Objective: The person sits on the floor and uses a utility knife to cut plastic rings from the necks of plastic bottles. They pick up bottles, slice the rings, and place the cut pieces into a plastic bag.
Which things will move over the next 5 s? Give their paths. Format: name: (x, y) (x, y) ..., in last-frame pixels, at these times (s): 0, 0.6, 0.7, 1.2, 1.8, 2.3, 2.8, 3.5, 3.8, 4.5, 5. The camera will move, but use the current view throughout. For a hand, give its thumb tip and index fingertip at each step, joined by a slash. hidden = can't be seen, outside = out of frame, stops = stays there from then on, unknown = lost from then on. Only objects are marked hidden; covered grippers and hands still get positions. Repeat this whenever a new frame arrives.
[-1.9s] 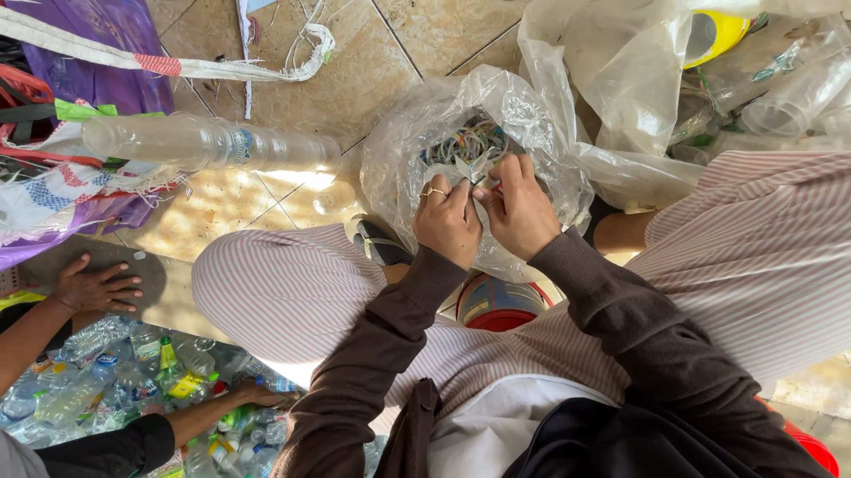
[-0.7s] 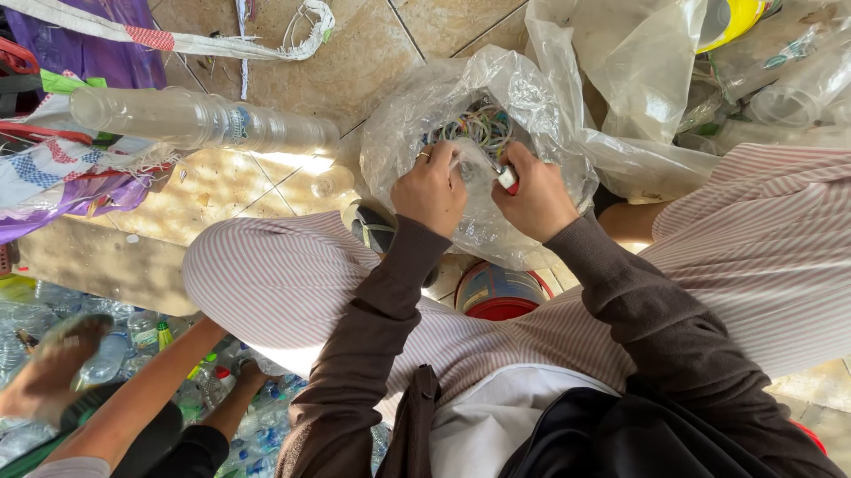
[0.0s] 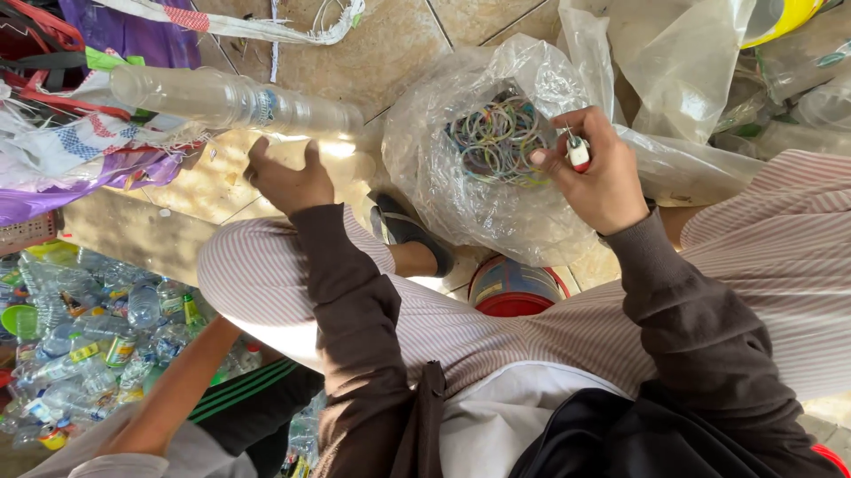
red and black utility knife: (577, 150) (559, 167) (556, 164) (637, 164) outside hidden hidden outside outside outside outside
plain clear plastic cup: (286, 153) (336, 154) (340, 150) (350, 152) (352, 145) (345, 149) hidden hidden hidden hidden hidden
left hand: (315, 143)/(264, 137) (344, 156)/(321, 156) (350, 158)/(330, 155) (360, 165)/(342, 153) (354, 155)/(335, 140) (343, 149)/(318, 148) (347, 131)/(334, 132) (352, 123)/(347, 112) (367, 127)/(364, 123) (407, 140)/(399, 121) (557, 137)/(550, 104)
right hand: (533, 156)/(553, 127) (524, 167)/(544, 139) (524, 167)/(543, 141) (605, 161)/(613, 130) outside (831, 191)/(835, 181) (763, 166)/(768, 157) outside outside (831, 206)/outside outside

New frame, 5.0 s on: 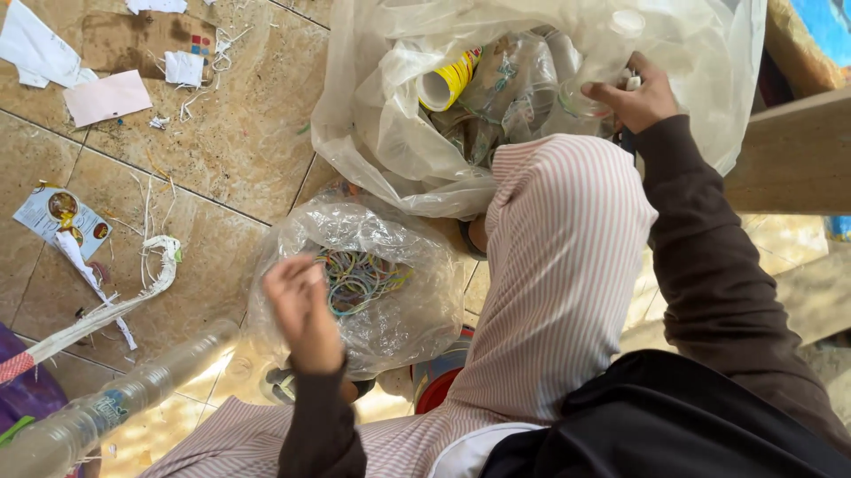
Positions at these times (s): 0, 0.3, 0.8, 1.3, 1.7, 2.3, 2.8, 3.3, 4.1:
red and black utility knife: (632, 96) (559, 47) (546, 72) (577, 68) (440, 164) (406, 284) (379, 230) (320, 182) (391, 257)
clear plastic cup with orange and green rim: (596, 77) (520, 69) (492, 100) (419, 131) (384, 201) (313, 327) (250, 327) (210, 342) (266, 314)
clear plastic bag of cut rings: (356, 283) (356, 283) (356, 283) (356, 283) (356, 283) (356, 283) (356, 283) (326, 271) (295, 271)
left hand: (321, 275)/(301, 255) (538, 109)/(464, 37) (488, 97)/(460, 91) (409, 140)/(388, 140) (392, 224)/(363, 190) (342, 333)/(286, 311) (291, 327)/(221, 319) (249, 343)/(199, 348) (292, 311)/(227, 313)
right hand: (588, 91)/(610, 66) (545, 101)/(548, 45) (527, 132)/(500, 62) (565, 126)/(555, 55) (435, 188)/(418, 163) (365, 210)/(346, 215) (325, 191)/(321, 190) (268, 152)/(271, 149) (356, 197)/(350, 222)

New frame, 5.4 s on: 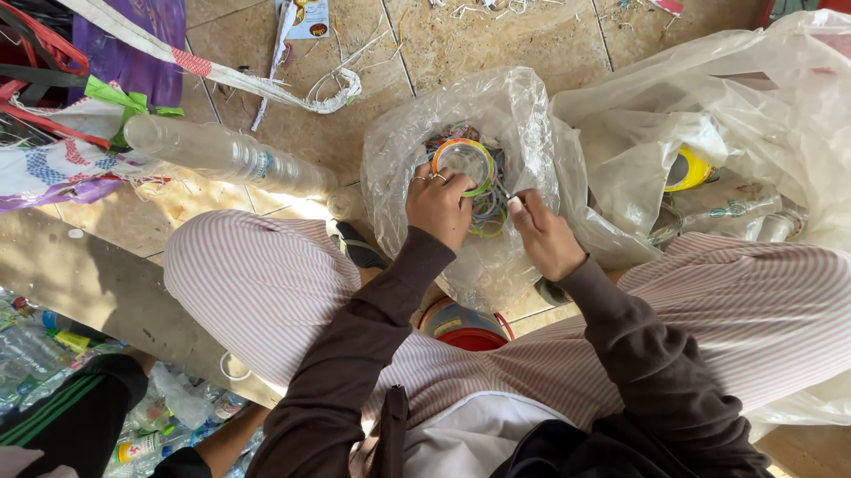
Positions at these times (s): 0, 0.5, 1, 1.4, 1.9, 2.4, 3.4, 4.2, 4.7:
red and black utility knife: (521, 211) (520, 219) (532, 232) (529, 224) (533, 223) (531, 232) (529, 233) (530, 215) (536, 215)

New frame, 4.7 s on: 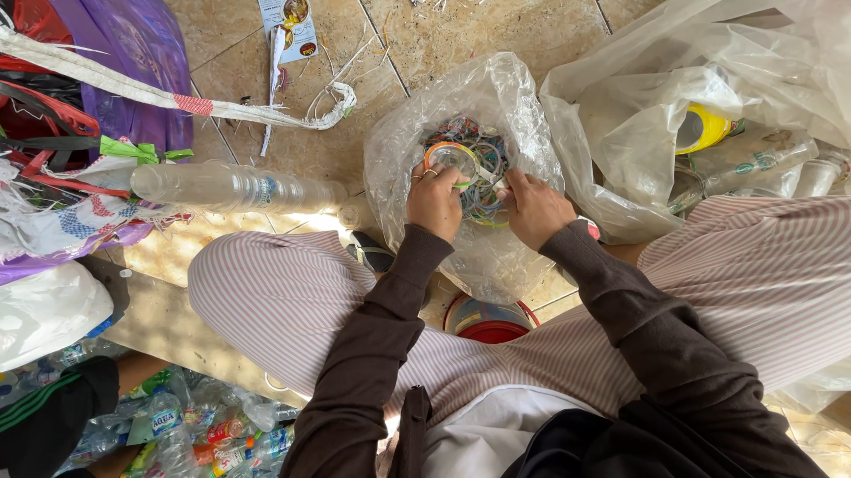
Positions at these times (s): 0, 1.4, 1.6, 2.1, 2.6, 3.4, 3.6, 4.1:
red and black utility knife: (532, 202) (522, 211) (523, 210) (524, 205) (524, 182) (516, 192) (509, 192) (516, 204)
left hand: (461, 185)/(463, 187) (460, 176)/(459, 184) (465, 177)/(463, 188) (466, 190)/(455, 196) (464, 200)/(464, 200) (466, 185)/(449, 186) (450, 180)/(444, 185) (454, 190)/(435, 156)
right hand: (501, 191)/(509, 187) (499, 203)/(506, 200) (496, 199)/(506, 196) (490, 201)/(503, 195) (508, 179)/(513, 185) (479, 193)/(502, 179) (496, 182)/(497, 184) (478, 212)/(491, 189)

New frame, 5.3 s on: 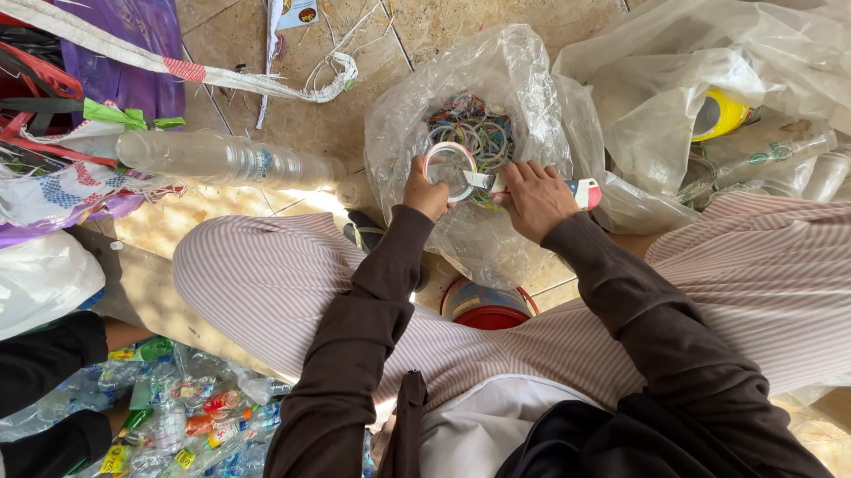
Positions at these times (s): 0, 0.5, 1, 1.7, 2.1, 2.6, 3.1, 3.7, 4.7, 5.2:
red and black utility knife: (532, 189) (532, 163) (520, 188) (524, 194) (526, 196) (528, 195) (530, 191) (540, 190) (526, 173) (525, 187)
clear plastic cup with orange and green rim: (448, 171) (451, 184) (469, 166) (456, 157) (456, 171) (452, 162) (454, 163) (448, 170) (462, 180) (474, 165)
left hand: (438, 185)/(439, 162) (442, 196)/(449, 179) (480, 181)/(465, 190) (447, 174)/(443, 140) (451, 188)/(450, 158) (450, 179)/(442, 150) (453, 177)/(445, 158) (441, 184)/(435, 166) (457, 193)/(457, 173) (482, 179)/(479, 201)
right hand: (491, 199)/(505, 173) (513, 173)/(530, 162) (494, 176)/(502, 187) (484, 204)/(496, 180) (487, 204)/(495, 181) (495, 194)/(500, 176) (493, 203)/(503, 181) (497, 198)/(511, 176) (504, 177)/(522, 175) (495, 179)/(507, 184)

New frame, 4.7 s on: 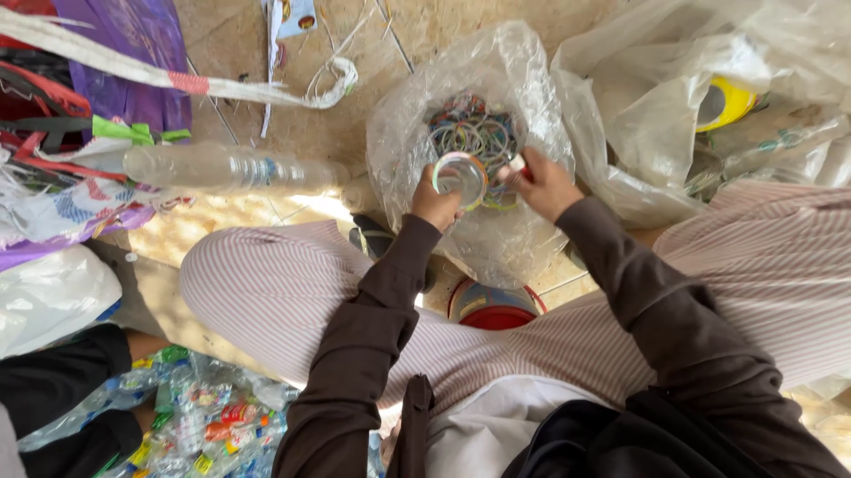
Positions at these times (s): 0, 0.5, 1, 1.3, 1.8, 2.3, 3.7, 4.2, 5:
red and black utility knife: (523, 170) (522, 184) (516, 197) (515, 198) (516, 196) (515, 197) (533, 191) (550, 183) (524, 177)
clear plastic cup with orange and green rim: (459, 181) (470, 164) (449, 150) (448, 149) (447, 149) (450, 157) (452, 158) (474, 168) (470, 155)
left hand: (455, 194)/(453, 174) (478, 179)/(477, 201) (448, 161)/(463, 182) (454, 166)/(463, 181) (454, 169)/(459, 180) (461, 182)/(468, 195) (460, 180)/(451, 197) (479, 187)/(466, 204) (493, 172)/(466, 152)
right hand: (500, 176)/(518, 172) (491, 178)/(503, 183) (482, 194)/(493, 183) (482, 195)/(495, 183) (478, 194)/(494, 178) (483, 192)/(496, 182) (497, 201)/(503, 177) (504, 185)/(502, 134) (505, 183)/(508, 166)

